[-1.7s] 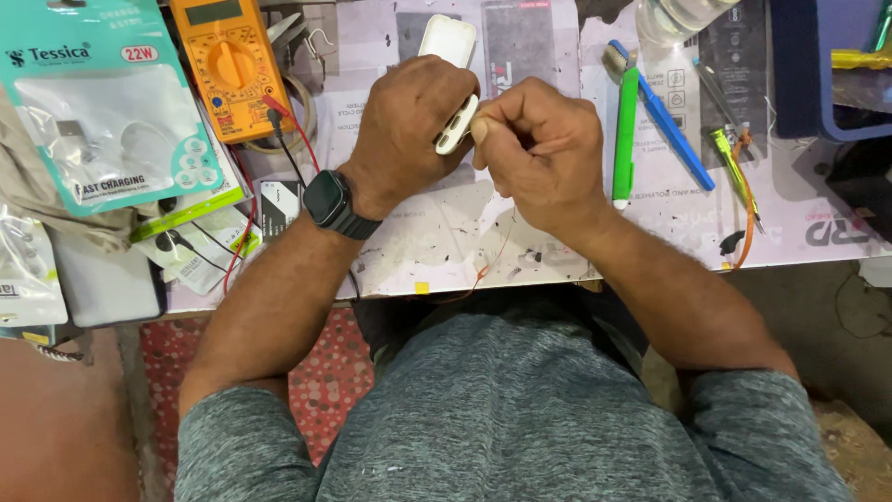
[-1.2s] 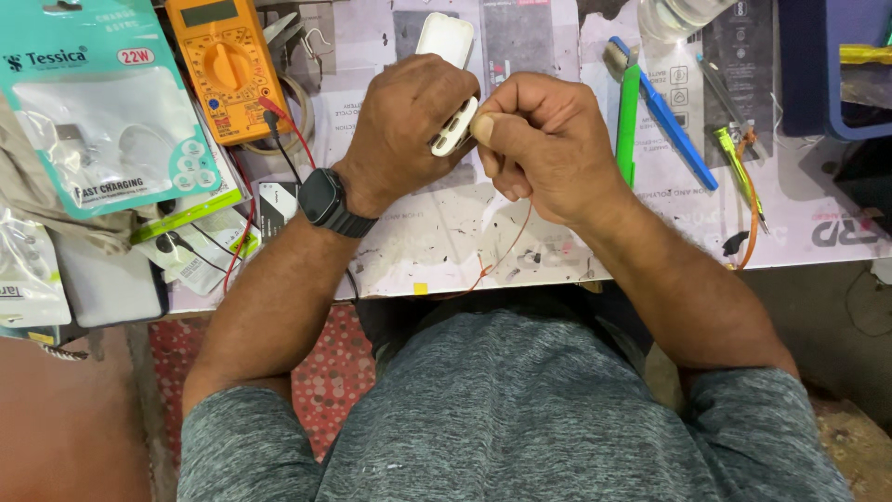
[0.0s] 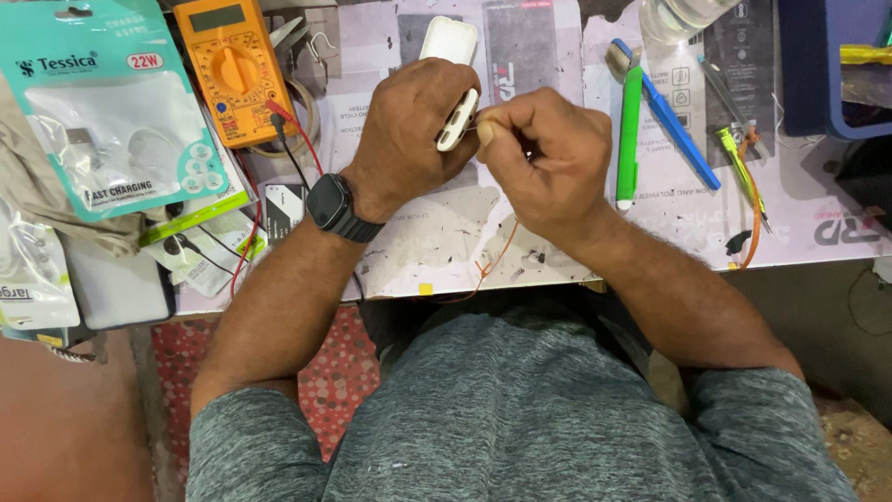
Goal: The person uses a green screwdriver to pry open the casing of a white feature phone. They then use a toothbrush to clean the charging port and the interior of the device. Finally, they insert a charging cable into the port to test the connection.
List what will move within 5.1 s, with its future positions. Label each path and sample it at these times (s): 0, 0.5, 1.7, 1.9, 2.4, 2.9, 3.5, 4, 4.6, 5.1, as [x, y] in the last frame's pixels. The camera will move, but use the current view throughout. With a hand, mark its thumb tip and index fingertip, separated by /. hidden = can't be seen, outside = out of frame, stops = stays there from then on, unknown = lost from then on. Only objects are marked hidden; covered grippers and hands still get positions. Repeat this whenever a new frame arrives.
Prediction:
left hand: [488, 118]/[473, 87] [492, 109]/[470, 88] [491, 97]/[461, 82] [491, 100]/[464, 85] [495, 104]/[468, 88] [483, 119]/[471, 89] [489, 119]/[469, 90] [493, 104]/[465, 90] stops
right hand: [484, 123]/[494, 130] [481, 138]/[494, 135] [483, 123]/[496, 129] [489, 119]/[495, 130] [485, 125]/[497, 127] [490, 119]/[491, 130] [486, 126]/[495, 134] [487, 125]/[497, 131] [486, 126]/[497, 130] [475, 140]/[491, 135]

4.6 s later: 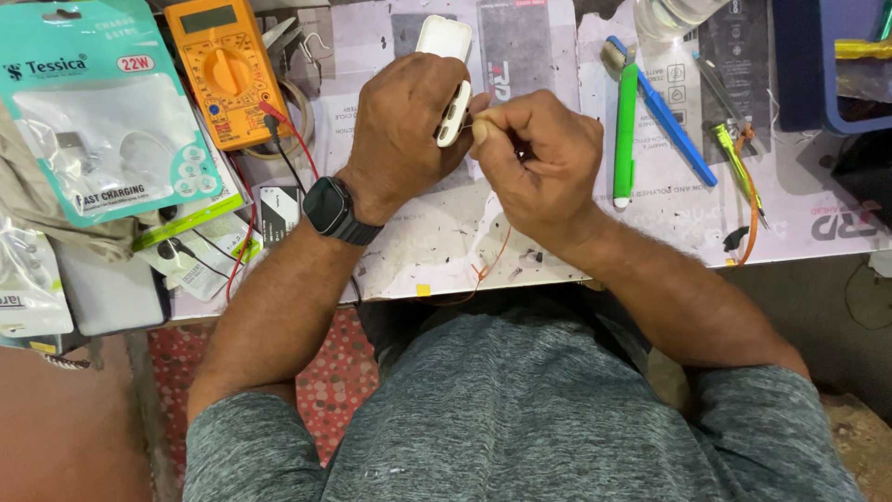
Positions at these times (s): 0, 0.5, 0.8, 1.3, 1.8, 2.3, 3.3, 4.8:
left hand: [489, 103]/[461, 86] [488, 101]/[460, 88] [486, 101]/[457, 85] [487, 104]/[459, 87] [475, 117]/[457, 91] [482, 115]/[459, 93] [489, 112]/[461, 92] [479, 121]/[465, 95]
right hand: [481, 123]/[492, 128] [471, 139]/[486, 133] [467, 142]/[479, 134] [475, 132]/[488, 132] [479, 116]/[487, 129] [493, 114]/[500, 127] [486, 119]/[499, 129] [484, 113]/[489, 131]

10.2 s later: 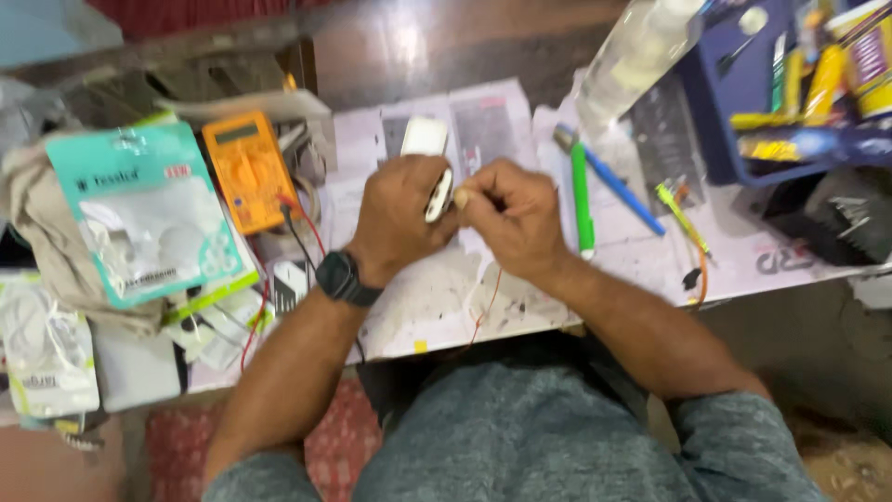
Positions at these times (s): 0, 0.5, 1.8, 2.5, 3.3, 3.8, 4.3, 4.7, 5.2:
needle with orange thread: [495, 290] [491, 297] [470, 296] [478, 291] [474, 293] [483, 290] stops
right hand: [462, 195]/[464, 202] [461, 198]/[466, 205] [449, 207]/[456, 207] [454, 200]/[460, 208] stops

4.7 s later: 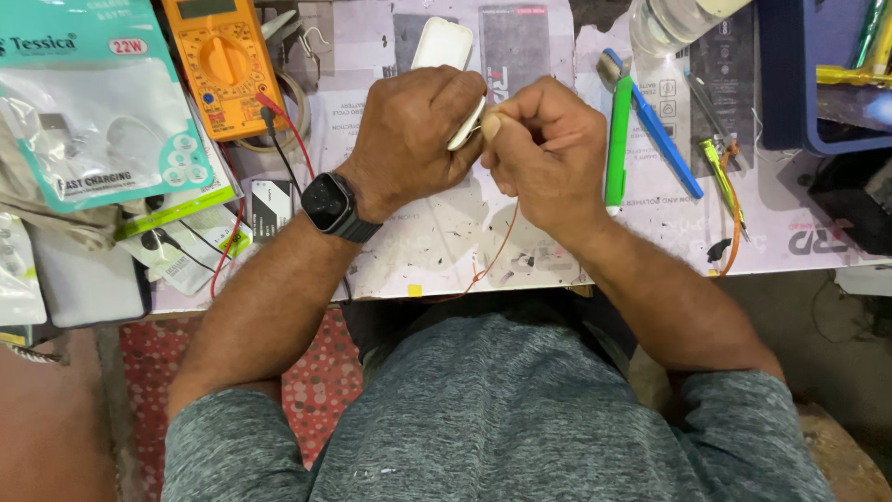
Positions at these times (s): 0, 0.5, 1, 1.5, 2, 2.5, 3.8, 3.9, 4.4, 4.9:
needle with orange thread: [507, 237] [506, 237] [506, 238] [513, 238] [527, 239] [520, 239] stops

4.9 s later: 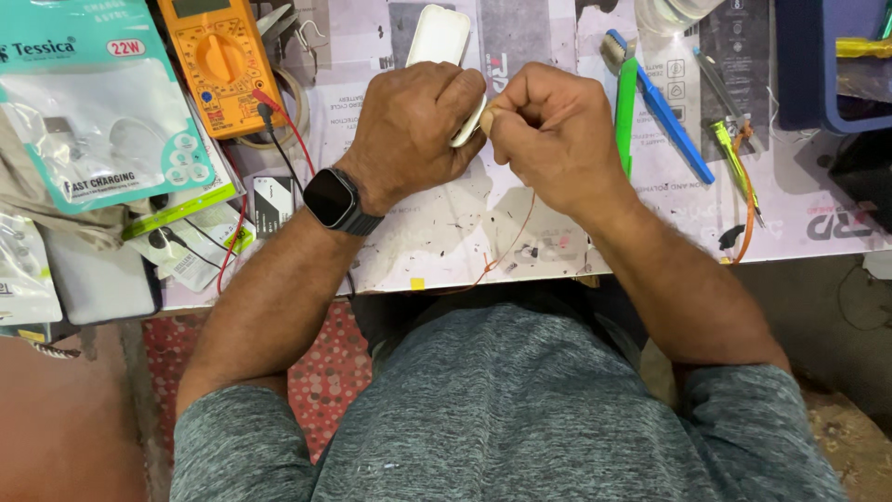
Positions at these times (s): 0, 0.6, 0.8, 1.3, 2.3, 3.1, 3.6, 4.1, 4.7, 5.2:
white feature phone: [470, 121] [465, 117] [467, 119] [478, 123] [398, 91] [478, 113] [475, 107] [483, 109] [466, 116] [469, 116]
needle with orange thread: [520, 230] [522, 229] [530, 231] [613, 259] [593, 270] [593, 270] [593, 270] [593, 270] [593, 270] hidden
blue toothbrush: [665, 116] [665, 116] [665, 116] [665, 116] [674, 123] [572, 146] [537, 145] [530, 148] [517, 142] [510, 156]
left hand: [482, 125]/[476, 90] [482, 121]/[472, 86] [481, 122]/[474, 85] [485, 105]/[477, 99] [492, 130]/[498, 113] [499, 106]/[506, 83] [505, 101]/[496, 81] [503, 101]/[497, 80] [501, 108]/[491, 80] [495, 105]/[488, 80]
right hand: [493, 116]/[503, 130] [490, 109]/[503, 125] [500, 106]/[508, 120] [612, 179]/[623, 156] [692, 116]/[705, 109] [589, 156]/[579, 128] [549, 169]/[535, 130] [551, 168]/[533, 131] [505, 159]/[507, 110] [506, 166]/[508, 123]

